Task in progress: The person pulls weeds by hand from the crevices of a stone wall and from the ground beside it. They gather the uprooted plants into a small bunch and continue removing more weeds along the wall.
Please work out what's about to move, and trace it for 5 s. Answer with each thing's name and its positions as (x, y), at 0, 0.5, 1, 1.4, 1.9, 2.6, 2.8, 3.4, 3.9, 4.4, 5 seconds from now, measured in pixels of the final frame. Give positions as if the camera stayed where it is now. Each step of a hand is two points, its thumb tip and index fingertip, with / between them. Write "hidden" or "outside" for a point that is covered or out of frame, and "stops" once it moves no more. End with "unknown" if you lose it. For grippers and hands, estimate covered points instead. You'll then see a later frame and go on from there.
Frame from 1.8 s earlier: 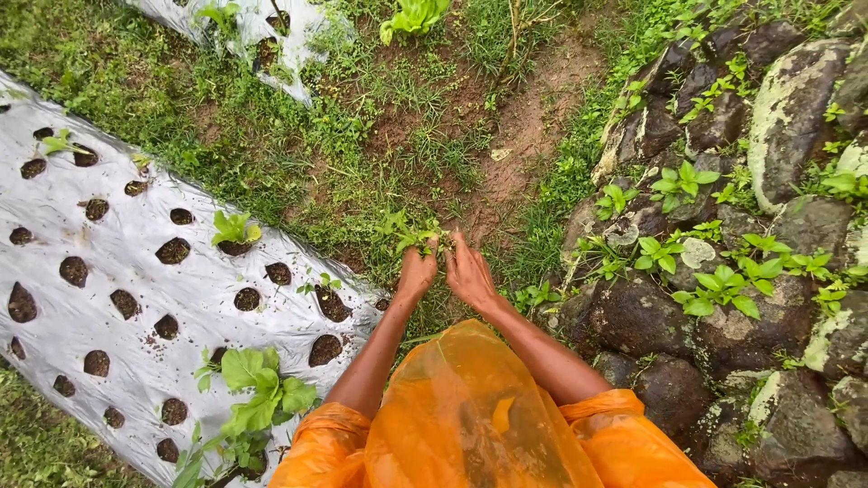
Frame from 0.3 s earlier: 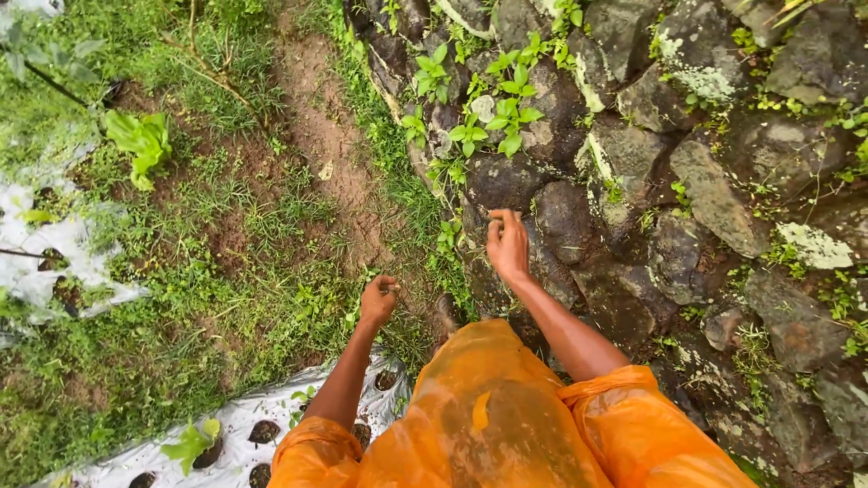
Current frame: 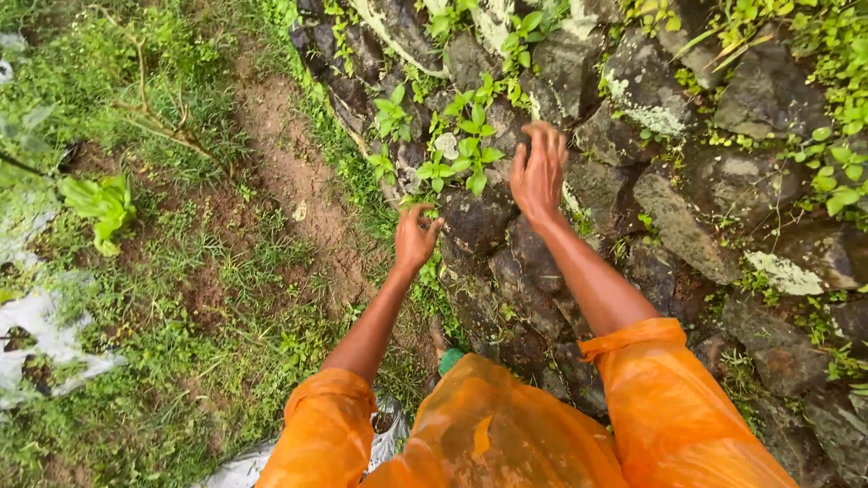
bunch of green leafy weeds: (522, 38) (522, 38) (482, 81) (470, 92) (489, 74) (466, 81) (496, 83) (464, 83) (481, 66) (457, 73) (448, 121)
left hand: (439, 221)/(430, 210) (501, 94)/(490, 72) (493, 103)/(481, 97) (486, 115)/(480, 113) (491, 126)/(479, 102) (487, 124)/(487, 120) (498, 123)/(493, 110) (466, 102)/(463, 96) (495, 107)/(493, 103) (470, 107)/(450, 100) (445, 149)/(450, 167)
right hand: (524, 149)/(521, 134) (532, 64)/(536, 56) (515, 84)/(513, 65) (519, 95)/(515, 72) (517, 85)/(516, 66) (518, 77)/(517, 67) (516, 77)/(518, 69) (518, 78)/(518, 69) (518, 79)/(518, 71) (520, 80)/(519, 71) (528, 91)/(518, 73)

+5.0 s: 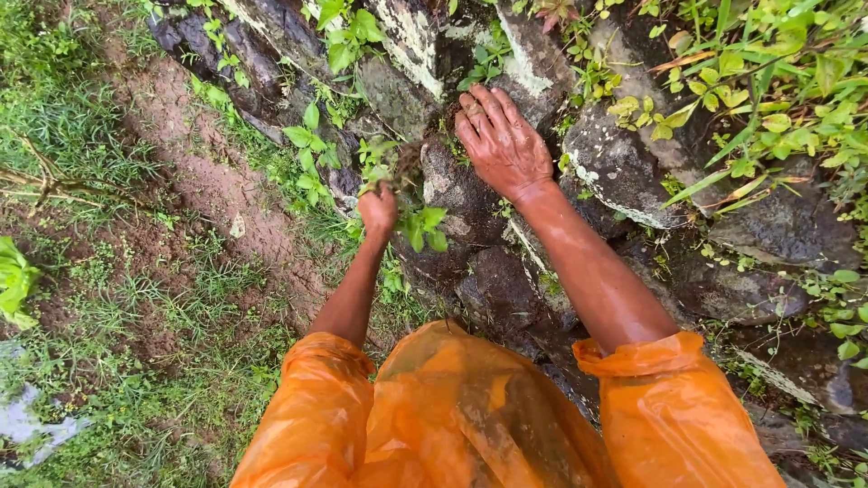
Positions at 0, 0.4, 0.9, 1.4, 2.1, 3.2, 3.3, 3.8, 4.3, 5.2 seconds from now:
bunch of green leafy weeds: (382, 165) (402, 148) (405, 145) (408, 147) (366, 166) (443, 125) (439, 119) (389, 177) (426, 226) (422, 220)
left hand: (387, 181)/(396, 201) (406, 181)/(392, 157) (399, 169)/(397, 152) (417, 151)/(393, 153) (392, 190)/(376, 181) (433, 149)/(425, 116) (430, 139)/(432, 124) (409, 185)/(409, 187) (428, 219)/(428, 224) (433, 238)/(433, 245)

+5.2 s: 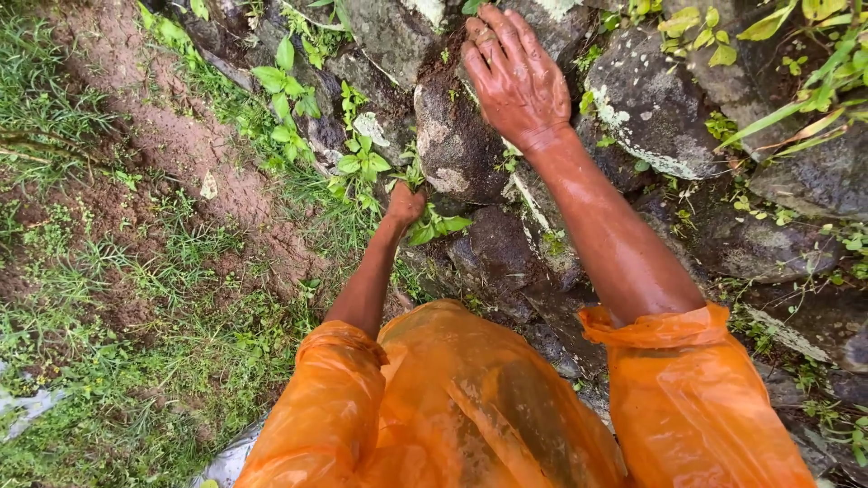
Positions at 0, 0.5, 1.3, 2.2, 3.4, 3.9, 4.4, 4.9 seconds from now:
bunch of green leafy weeds: (411, 176) (421, 203) (348, 202) (269, 304) (170, 402) hidden hidden hidden
left hand: (423, 196)/(423, 203) (422, 178)/(424, 180) (375, 229)/(380, 236) (288, 320)/(291, 316) (185, 398)/(157, 434) (307, 284)/(294, 275) (369, 108)/(344, 87) (378, 104)/(360, 88)
right hand: (478, 64)/(468, 43) (467, 69)/(462, 49) (411, 207)/(402, 182) (423, 283)/(421, 269) (383, 318)/(376, 308) (411, 227)/(407, 215) (388, 103)/(374, 82) (380, 95)/(375, 82)

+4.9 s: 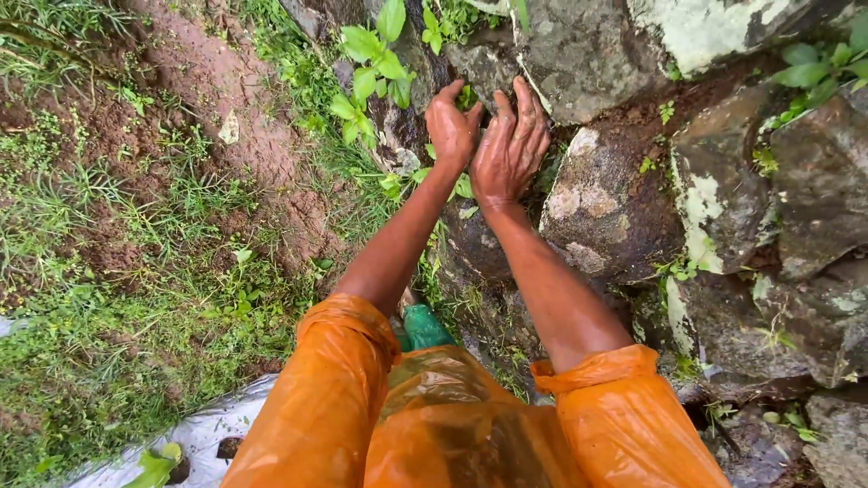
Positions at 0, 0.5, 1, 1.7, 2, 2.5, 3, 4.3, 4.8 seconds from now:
bunch of broad-leaved weeds with muddy roots: (465, 98) (410, 149) (447, 158) (453, 179) (449, 200) (447, 201) (436, 209) (380, 85) (370, 55)
left hand: (478, 105)/(461, 79) (419, 145)/(417, 137) (440, 131)/(441, 136) (451, 176)/(446, 157) (460, 179)/(448, 183) (452, 169)/(452, 174) (428, 224)/(433, 211) (398, 89)/(357, 89) (384, 55)/(360, 63)
right hand: (505, 111)/(503, 90) (499, 122)/(503, 106) (495, 124)/(493, 101) (493, 124)/(492, 103) (491, 124)/(489, 102) (492, 123)/(499, 107) (492, 123)/(493, 101) (493, 122)/(498, 109) (493, 124)/(500, 112)

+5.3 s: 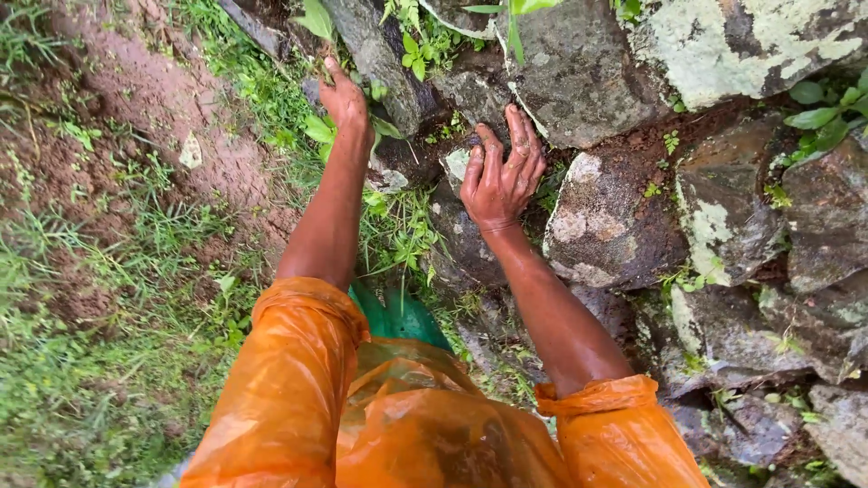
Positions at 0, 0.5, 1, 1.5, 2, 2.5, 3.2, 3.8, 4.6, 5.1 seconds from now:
bunch of broad-leaved weeds with muddy roots: (330, 57) (355, 32) (422, 42) (390, 62) (412, 75) (340, 3) outside (461, 40) outside outside
left hand: (332, 65)/(322, 81) (369, 60)/(330, 36) (421, 51)/(398, 12) (380, 70)/(368, 28) (403, 88)/(398, 43) (363, 26)/outside (457, 17)/outside (455, 56)/outside (495, 4)/outside outside
right hand: (484, 150)/(489, 137) (448, 140)/(449, 111) (451, 92)/(446, 69) (453, 102)/(443, 77) (444, 107)/(441, 89) (437, 107)/(441, 88) (426, 115)/(442, 81) (535, 46)/(547, 1) (502, 32)/outside (516, 30)/outside

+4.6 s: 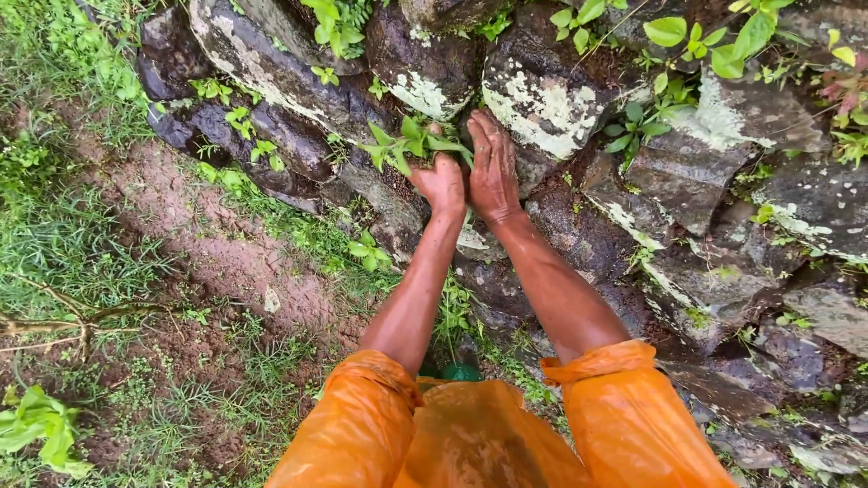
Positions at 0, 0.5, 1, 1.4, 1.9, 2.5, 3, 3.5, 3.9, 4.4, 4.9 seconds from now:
bunch of broad-leaved weeds with muddy roots: (414, 144) (368, 126) (370, 121) (366, 87) (401, 117) (346, 1) (317, 84) (314, 73) (350, 18) (352, 41) outside
left hand: (446, 141)/(420, 133) (399, 133)/(365, 113) (400, 147)/(372, 125) (399, 132)/(368, 101) (411, 158)/(382, 121) (376, 23)/(330, 3) (333, 70)/(327, 79) (343, 118)/(301, 90) (373, 39)/(342, 14) (360, 78)/(347, 43) (308, 27)/outside
right hand: (457, 151)/(470, 124) (463, 150)/(467, 116) (460, 152)/(466, 118) (458, 155)/(465, 120) (459, 154)/(464, 120) (406, 136)/(399, 108) (380, 65)/(368, 34) (375, 63)/(364, 30) (384, 57)/(378, 22) (379, 66)/(372, 30) (367, 68)/(363, 31)

